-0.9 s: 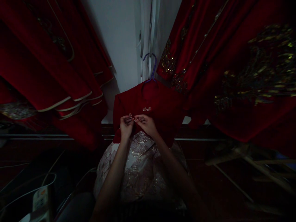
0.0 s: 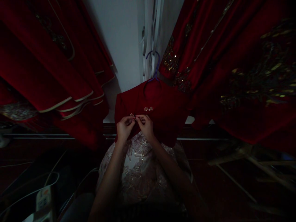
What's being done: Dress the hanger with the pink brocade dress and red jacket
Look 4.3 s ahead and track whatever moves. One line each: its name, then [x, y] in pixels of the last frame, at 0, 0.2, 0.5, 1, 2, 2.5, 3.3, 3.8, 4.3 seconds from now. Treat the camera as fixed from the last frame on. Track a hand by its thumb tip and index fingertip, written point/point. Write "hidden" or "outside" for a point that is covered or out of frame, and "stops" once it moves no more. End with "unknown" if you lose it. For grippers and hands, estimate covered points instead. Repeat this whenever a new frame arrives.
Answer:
left hand: [134, 120]/[134, 118] [134, 120]/[134, 118] [134, 121]/[134, 118] [136, 135]/[134, 133] [142, 141]/[139, 141] [142, 141]/[141, 138] stops
right hand: [138, 118]/[136, 117] [137, 119]/[136, 117] [138, 119]/[136, 117] [156, 133]/[152, 130] [146, 143]/[147, 140] [145, 138]/[144, 137] [147, 139]/[145, 138] [149, 139]/[147, 138] [149, 139]/[147, 139]

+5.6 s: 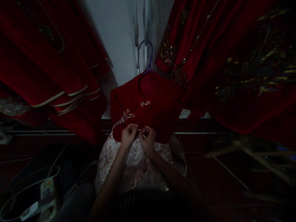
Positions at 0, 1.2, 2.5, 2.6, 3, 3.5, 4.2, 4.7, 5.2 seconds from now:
red jacket: [145, 108] [146, 108] [148, 111] [149, 111] [153, 110] [147, 90] [143, 92] [115, 137] [115, 140]
pink brocade dress: [139, 166] [139, 166] [139, 166] [139, 166] [139, 166] [139, 166] [139, 166] [143, 164] [146, 158]
left hand: [136, 126]/[137, 125] [136, 112]/[136, 112] [149, 104]/[149, 104] [149, 104]/[148, 104] [138, 99]/[141, 91] [109, 92]/[110, 88] [110, 95]/[110, 93] [120, 131]/[119, 134] [122, 97]/[121, 94]
right hand: [143, 134]/[145, 128] [143, 135]/[145, 132] [142, 136]/[144, 133] [142, 136]/[143, 133] [135, 107]/[141, 97] [171, 92]/[174, 89] [168, 83]/[178, 90] [182, 92]/[182, 96] [183, 91]/[178, 88]

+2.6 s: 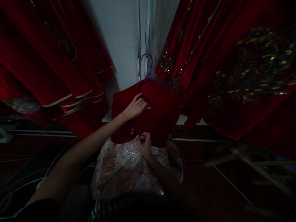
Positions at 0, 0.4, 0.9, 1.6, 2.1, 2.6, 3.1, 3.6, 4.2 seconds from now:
red jacket: [147, 115] [151, 113] [145, 95] [142, 98] [113, 139] [111, 141] stops
pink brocade dress: [134, 169] [134, 169] [134, 169] [134, 169] [139, 162] [142, 158] [142, 157] [140, 161] [139, 165]
left hand: [148, 108]/[147, 108] [138, 104]/[141, 96] [112, 96]/[113, 92] [112, 98]/[112, 97] [119, 132]/[118, 135] [124, 101]/[122, 98] [118, 101]/[118, 98] [120, 117]/[117, 119] [145, 121]/[145, 119]
right hand: [140, 139]/[142, 136] [134, 110]/[141, 101] [168, 98]/[171, 95] [166, 90]/[175, 96] [177, 98]/[178, 102] [178, 97]/[175, 94] [181, 97]/[178, 95] [184, 109]/[184, 110] [186, 109]/[185, 110]

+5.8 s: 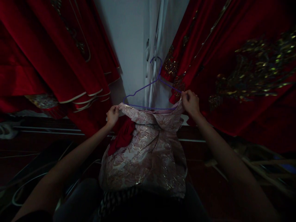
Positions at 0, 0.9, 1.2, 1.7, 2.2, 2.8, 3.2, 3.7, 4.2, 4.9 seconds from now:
left hand: [118, 106]/[120, 107] [118, 107]/[119, 107] [118, 107]/[120, 108] [118, 106]/[120, 107] [128, 94]/[129, 95] [127, 127]/[125, 121] [126, 120]/[125, 121] [121, 133]/[117, 131] [122, 126]/[120, 128] [124, 116]/[122, 117]

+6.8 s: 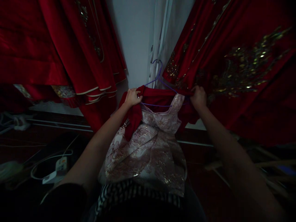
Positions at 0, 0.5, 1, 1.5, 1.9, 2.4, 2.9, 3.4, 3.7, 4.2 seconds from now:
red jacket: [150, 101] [156, 102] [155, 101] [156, 101] [156, 101] [157, 102] [156, 108] [156, 104] [154, 103] [154, 107]
left hand: [142, 97]/[141, 95] [144, 100]/[143, 98] [145, 101]/[143, 99] [145, 101]/[144, 98] [145, 101]/[144, 99] [145, 101]/[144, 98] [142, 100]/[141, 98] [145, 101]/[144, 98] [145, 101]/[144, 98] [150, 102]/[150, 100]
right hand: [191, 94]/[189, 90] [191, 102]/[192, 98] [194, 100]/[197, 93] [207, 100]/[207, 97] unknown

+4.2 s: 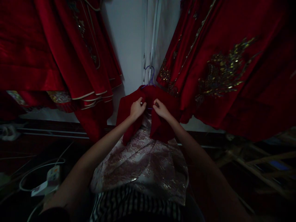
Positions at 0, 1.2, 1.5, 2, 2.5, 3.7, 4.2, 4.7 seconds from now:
left hand: [144, 103]/[144, 101] [148, 112]/[150, 111] [152, 112]/[150, 111] [152, 112]/[150, 114] [153, 113]/[152, 113] [144, 119]/[144, 118] [141, 119]/[140, 115] [141, 117]/[140, 116]
right hand: [154, 106]/[155, 105] [152, 109]/[152, 107] [153, 108]/[152, 107] [154, 111]/[154, 107] [155, 111]/[155, 105] [157, 128]/[153, 125] [144, 118]/[143, 115] [143, 116]/[142, 115]

